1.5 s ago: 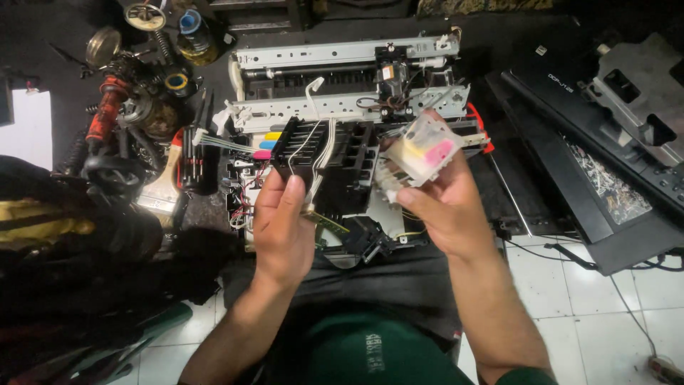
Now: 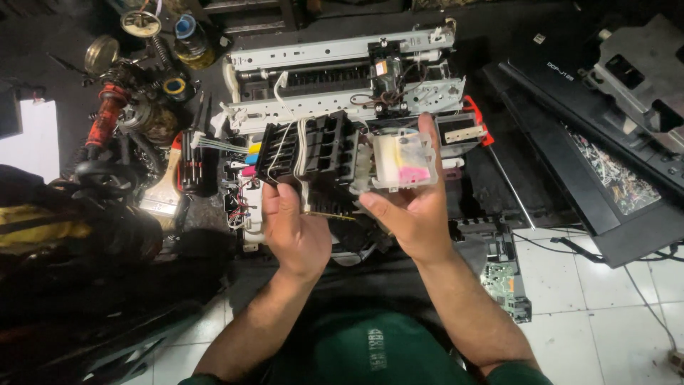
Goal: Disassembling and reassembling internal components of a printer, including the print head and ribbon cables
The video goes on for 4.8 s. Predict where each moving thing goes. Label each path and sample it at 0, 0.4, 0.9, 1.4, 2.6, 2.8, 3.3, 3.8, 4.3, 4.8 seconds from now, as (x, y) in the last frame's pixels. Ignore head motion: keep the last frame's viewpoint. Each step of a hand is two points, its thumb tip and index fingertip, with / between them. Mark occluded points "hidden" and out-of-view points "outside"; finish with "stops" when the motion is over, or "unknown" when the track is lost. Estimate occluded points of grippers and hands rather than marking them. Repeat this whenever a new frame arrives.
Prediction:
black ink cartridge holder with colored tabs: (305, 158) (308, 152) (312, 147) (326, 136) (336, 128) (336, 131) (335, 134) (338, 136) stops
translucent ink damper with pink and yellow stains: (398, 161) (401, 154) (403, 152) (410, 153) (408, 155) (406, 160) (403, 164) (393, 155) (382, 139) (380, 142)
left hand: (282, 187)/(285, 161) (283, 180)/(289, 162) (287, 168)/(295, 146) (340, 182)/(296, 139) (372, 185)/(284, 114) (381, 191)/(288, 116) (375, 189)/(285, 118) (368, 185)/(292, 116) (355, 172)/(295, 112) (347, 172)/(301, 108)
right hand: (366, 197)/(426, 121) (363, 200)/(435, 120) (372, 190)/(425, 126) (382, 186)/(433, 127) (389, 178)/(435, 121) (385, 181)/(432, 124) (378, 184)/(427, 122) (373, 181)/(423, 115) (384, 176)/(422, 122) (379, 175)/(414, 125)

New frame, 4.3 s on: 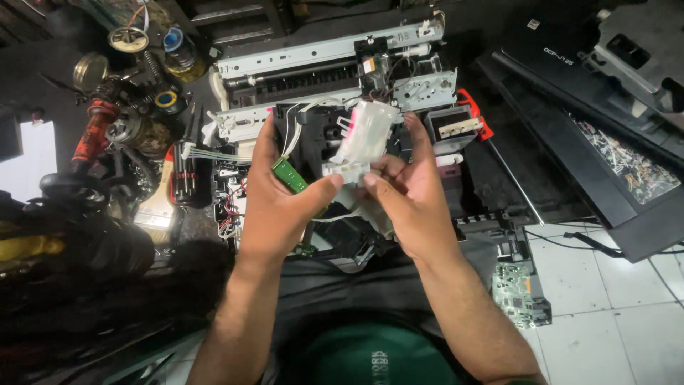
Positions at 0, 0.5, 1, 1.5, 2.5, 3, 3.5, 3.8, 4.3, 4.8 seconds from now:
black ink cartridge holder with colored tabs: (318, 137) (319, 133) (321, 126) (299, 97) (320, 102) (327, 104) (332, 106) (335, 109) stops
translucent ink damper with pink and yellow stains: (366, 139) (363, 142) (372, 140) (358, 111) (370, 122) (372, 129) (372, 124) (373, 128) (377, 127) (380, 124)
left hand: (336, 175)/(273, 116) (327, 175)/(279, 111) (342, 173)/(290, 95) (334, 148)/(255, 56) (340, 154)/(290, 67) (325, 147)/(302, 73) (337, 151)/(303, 78) (337, 152)/(311, 86) (339, 154)/(317, 91) (327, 139)/(322, 87)
right hand: (370, 178)/(409, 119) (364, 177)/(400, 122) (360, 180)/(413, 117) (411, 181)/(440, 114) (362, 181)/(355, 159) (367, 184)/(354, 159) (363, 199)/(367, 154) (389, 173)/(385, 162) (371, 171)/(366, 175) (378, 167)/(373, 176)

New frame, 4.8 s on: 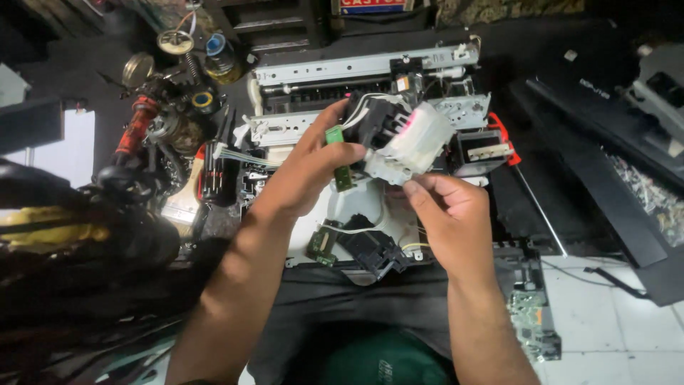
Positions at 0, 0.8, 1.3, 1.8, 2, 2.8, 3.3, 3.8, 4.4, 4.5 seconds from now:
translucent ink damper with pink and yellow stains: (415, 142) (432, 154) (426, 156) (416, 146) (413, 146) (415, 149) (411, 144) stops
left hand: (363, 153)/(359, 101) (385, 193)/(342, 80) (383, 186)/(343, 79) (375, 172)/(340, 85) (368, 170)/(345, 90) (371, 162)/(349, 99) (367, 165)/(359, 107) (364, 158)/(354, 103) (361, 163)/(353, 103) (364, 156)/(348, 94)
right hand: (408, 183)/(402, 192) (412, 177)/(407, 183) (410, 180)/(403, 184) (408, 180)/(406, 181) (402, 182)/(403, 190) (405, 184)/(406, 188) (396, 185)/(398, 187) (390, 197)/(391, 182) (480, 214)/(483, 191) (512, 197)/(509, 185)

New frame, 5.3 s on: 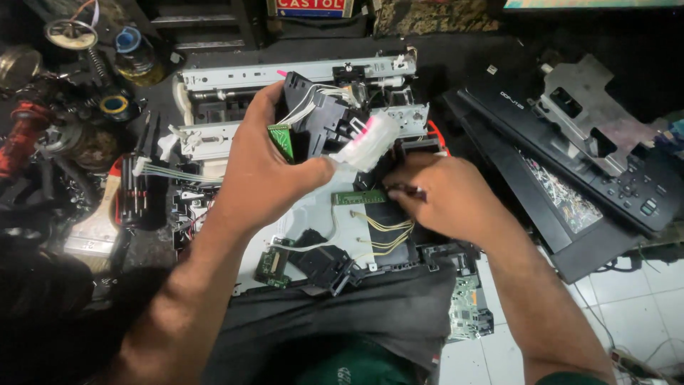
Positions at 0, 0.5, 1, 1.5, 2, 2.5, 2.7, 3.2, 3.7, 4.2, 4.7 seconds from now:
small metal screw: hidden hidden hidden hidden (399, 191) (427, 201) (439, 216) (450, 209) (417, 201) (385, 195) (354, 188)
narrow green circuit board with yellow wires: (358, 198) (359, 215) stops
left hand: (323, 159)/(300, 85) (321, 157)/(293, 84) (327, 159)/(296, 89) (329, 158)/(298, 88) (330, 159)/(299, 93) (330, 160)/(294, 91) (329, 160)/(300, 92) (331, 159)/(294, 92) (331, 158)/(299, 92) (330, 161)/(304, 97) (328, 161)/(304, 99)
right hand: (392, 195)/(386, 189) (386, 220)/(380, 195) (397, 187)/(385, 174) (391, 192)/(383, 183) (406, 190)/(402, 186) (428, 200)/(435, 199) (444, 215)/(444, 206) (460, 208)/(450, 201) (410, 214)/(413, 210) (371, 209)/(374, 206) (358, 192)/(361, 187)

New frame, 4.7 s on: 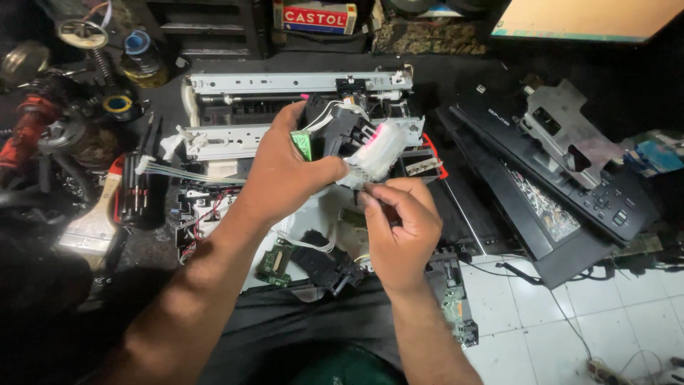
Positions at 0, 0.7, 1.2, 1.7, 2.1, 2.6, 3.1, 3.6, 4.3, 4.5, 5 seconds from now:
long red-handled screwdriver: (451, 192) (451, 192) (451, 192) (451, 192) (451, 192) (450, 190) (587, 281) (621, 299) (447, 335) (428, 325) (418, 277)
left hand: (339, 162)/(316, 106) (338, 162)/(309, 108) (338, 164)/(311, 108) (338, 169)/(311, 101) (338, 164)/(316, 100) (336, 172)/(319, 105) (338, 166)/(322, 101) (338, 165)/(312, 96) (335, 163)/(316, 98) (338, 162)/(311, 98) (331, 167)/(310, 92)
right hand: (365, 193)/(368, 188) (356, 193)/(360, 188) (357, 194)/(358, 192) (359, 190)/(363, 193) (469, 200)/(475, 185) (451, 199)/(453, 195) (572, 263)/(561, 254) (628, 254)/(590, 234) outside outside/(417, 361) (446, 323)/(440, 287)

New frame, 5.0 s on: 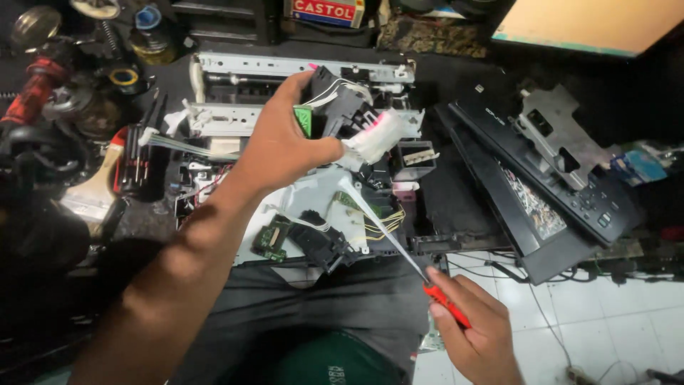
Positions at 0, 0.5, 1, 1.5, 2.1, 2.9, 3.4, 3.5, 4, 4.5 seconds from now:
long red-handled screwdriver: (411, 262) (413, 246) (412, 245) (427, 244) (433, 249) (431, 240) (429, 241) (428, 242) (436, 239) (437, 238)
left hand: (336, 146)/(319, 74) (336, 147)/(318, 73) (340, 152)/(319, 73) (345, 156)/(323, 70) (342, 151)/(318, 68) (343, 153)/(318, 71) (345, 153)/(317, 68) stops
right hand: (436, 306)/(433, 271) (440, 289)/(436, 260) (443, 284)/(439, 257) (463, 285)/(468, 266) (475, 272)/(477, 266) (471, 271)/(478, 262) (464, 271)/(471, 259) (465, 276)/(466, 261) (472, 270)/(482, 261) (479, 266)/(482, 258)

